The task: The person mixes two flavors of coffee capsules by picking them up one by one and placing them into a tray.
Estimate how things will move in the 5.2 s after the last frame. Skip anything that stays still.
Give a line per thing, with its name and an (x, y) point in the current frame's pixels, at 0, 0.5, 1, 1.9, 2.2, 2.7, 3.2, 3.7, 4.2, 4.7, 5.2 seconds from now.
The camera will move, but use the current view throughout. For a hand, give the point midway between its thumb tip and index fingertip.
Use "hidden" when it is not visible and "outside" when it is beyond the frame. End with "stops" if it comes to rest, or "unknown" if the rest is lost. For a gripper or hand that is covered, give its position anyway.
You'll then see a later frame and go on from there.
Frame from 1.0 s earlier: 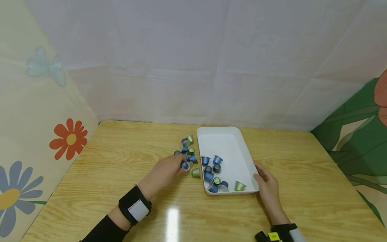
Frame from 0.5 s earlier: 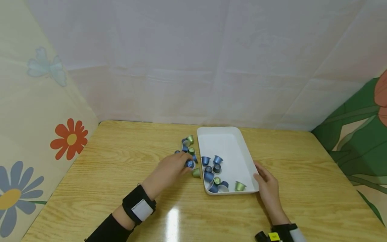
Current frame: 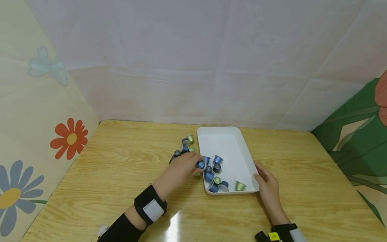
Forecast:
blue coffee capsule: (200, 165) (216, 174) (221, 174) (230, 174) stops
left hand: (211, 166) (226, 174) (230, 174) (226, 172) (220, 168) (208, 165) (195, 164) (184, 160) (182, 160) (180, 162) (184, 162)

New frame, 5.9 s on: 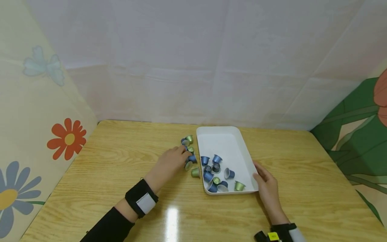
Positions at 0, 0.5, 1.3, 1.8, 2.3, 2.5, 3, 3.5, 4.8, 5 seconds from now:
dark navy coffee capsule: (189, 159) (199, 158) (212, 163) stops
left hand: (195, 158) (208, 159) (222, 161) (222, 163) (218, 163) (215, 161) (204, 155) (195, 152) (187, 157) (187, 157)

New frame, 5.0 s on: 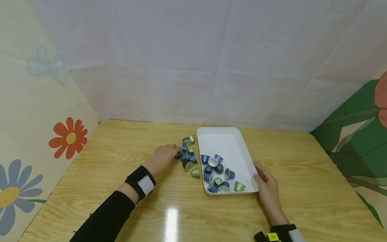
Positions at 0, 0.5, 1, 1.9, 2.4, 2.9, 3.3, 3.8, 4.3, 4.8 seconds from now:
dark navy coffee capsule: (178, 156) (176, 156) (177, 153) (188, 150) (193, 151) (200, 153) (204, 157) (208, 160) stops
left hand: (187, 157) (185, 157) (186, 154) (198, 151) (204, 152) (210, 154) (214, 158) (218, 161) stops

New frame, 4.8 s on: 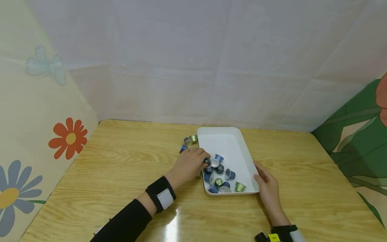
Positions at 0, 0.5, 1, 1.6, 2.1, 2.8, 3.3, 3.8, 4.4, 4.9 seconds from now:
blue coffee capsule: hidden hidden hidden hidden (184, 156) (183, 158) (181, 157) (180, 157) (183, 159) (194, 162)
left hand: (216, 161) (209, 158) (204, 159) (199, 156) (194, 155) (192, 158) (192, 158) (191, 158) (193, 159) (204, 162)

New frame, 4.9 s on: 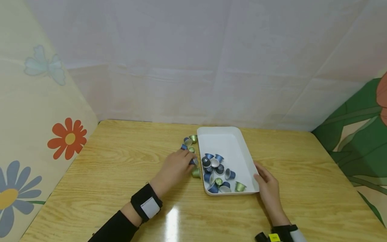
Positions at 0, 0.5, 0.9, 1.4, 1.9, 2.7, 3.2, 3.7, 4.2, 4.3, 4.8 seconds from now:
blue coffee capsule: (193, 162) (207, 168) (212, 172) (214, 173) (213, 172) (224, 177) stops
left hand: (204, 162) (215, 167) (222, 172) (225, 173) (224, 171) (217, 168) (213, 169) (209, 169) (202, 165) (200, 165) (197, 166)

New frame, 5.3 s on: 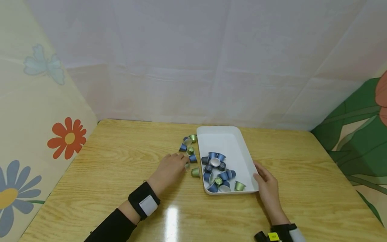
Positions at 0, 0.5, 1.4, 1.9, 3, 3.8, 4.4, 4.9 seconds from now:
left hand: (195, 166) (194, 166) (198, 164) (200, 164) (203, 163) (210, 165) (215, 166) (216, 165)

